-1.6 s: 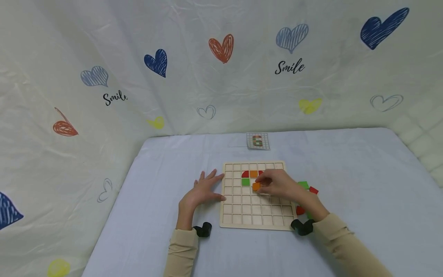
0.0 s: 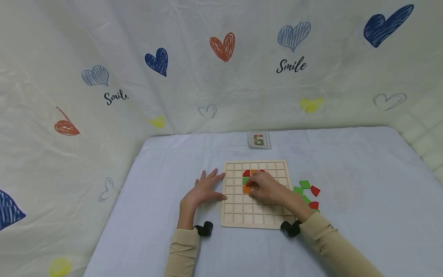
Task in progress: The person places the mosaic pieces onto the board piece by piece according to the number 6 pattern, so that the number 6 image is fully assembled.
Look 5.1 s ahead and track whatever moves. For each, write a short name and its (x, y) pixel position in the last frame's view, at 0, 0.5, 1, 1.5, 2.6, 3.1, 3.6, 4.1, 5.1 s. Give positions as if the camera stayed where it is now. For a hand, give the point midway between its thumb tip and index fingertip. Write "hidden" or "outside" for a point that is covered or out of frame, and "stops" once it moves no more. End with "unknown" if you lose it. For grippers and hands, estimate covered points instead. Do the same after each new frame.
green square tile: (305, 184) (305, 184) (305, 184) (305, 184) (305, 183) (304, 182) (294, 182) (282, 183) (260, 189)
right hand: (254, 191) (264, 190) (283, 189) (302, 186) (308, 184) (309, 181) (302, 183) (290, 185) (268, 191)

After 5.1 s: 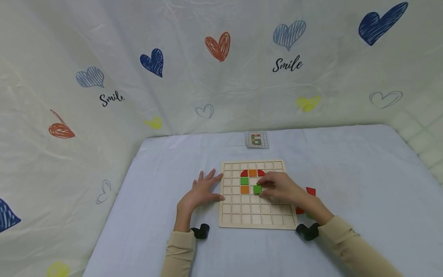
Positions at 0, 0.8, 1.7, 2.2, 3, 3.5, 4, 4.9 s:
red quarter-circle tile: (311, 192) (311, 192) (311, 192) (311, 191) (312, 191) (310, 190) (310, 186) (300, 185)
right hand: (266, 191) (261, 191) (269, 190) (288, 190) (316, 192) (315, 194) (312, 189) (304, 189)

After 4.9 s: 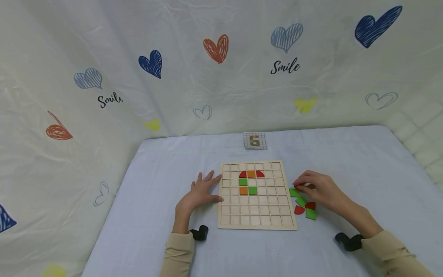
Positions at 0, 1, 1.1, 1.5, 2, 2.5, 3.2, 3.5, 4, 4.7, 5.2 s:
red quarter-circle tile: (298, 186) (273, 190) (271, 190) (264, 190) stops
right hand: (302, 190) (276, 192) (274, 192) (267, 190) (267, 191) (271, 191) (293, 195) (298, 194) (296, 193) (300, 191) (296, 195)

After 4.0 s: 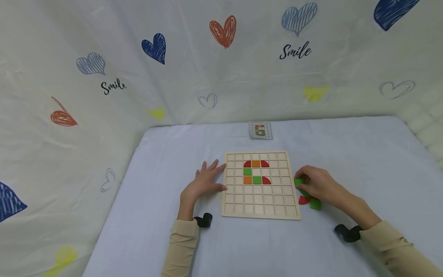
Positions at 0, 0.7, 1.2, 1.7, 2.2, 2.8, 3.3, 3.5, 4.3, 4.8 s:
green square tile: (299, 182) (300, 182) (293, 185) (283, 186) (272, 188) (267, 189) stops
right hand: (302, 184) (306, 183) (301, 187) (291, 189) (279, 190) (274, 191) (280, 191) (287, 192) (308, 203) (308, 203)

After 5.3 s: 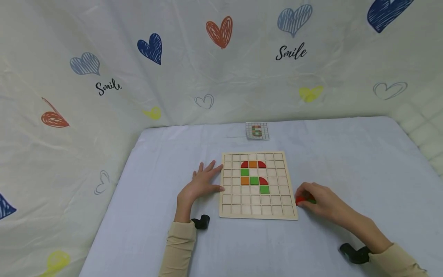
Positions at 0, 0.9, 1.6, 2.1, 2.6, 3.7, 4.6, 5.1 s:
red quarter-circle tile: (300, 199) (282, 197) (270, 199) (268, 199) stops
green square tile: (305, 189) (305, 189) (305, 189) (305, 189) (305, 189) (305, 189) (305, 188) (294, 189)
right hand: (304, 202) (285, 200) (274, 201) (271, 201) (271, 202) (309, 189) (308, 190) (301, 190)

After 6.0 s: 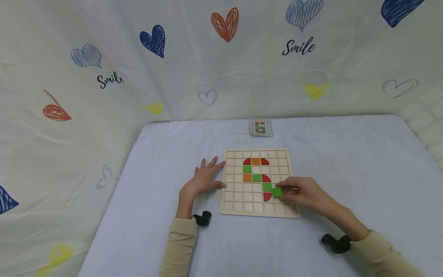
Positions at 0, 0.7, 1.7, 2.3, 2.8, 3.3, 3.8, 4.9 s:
green square tile: (278, 192) (260, 196) stops
right hand: (285, 195) (267, 198) (268, 198) (295, 199) (318, 200) (322, 201) (326, 203) (317, 194)

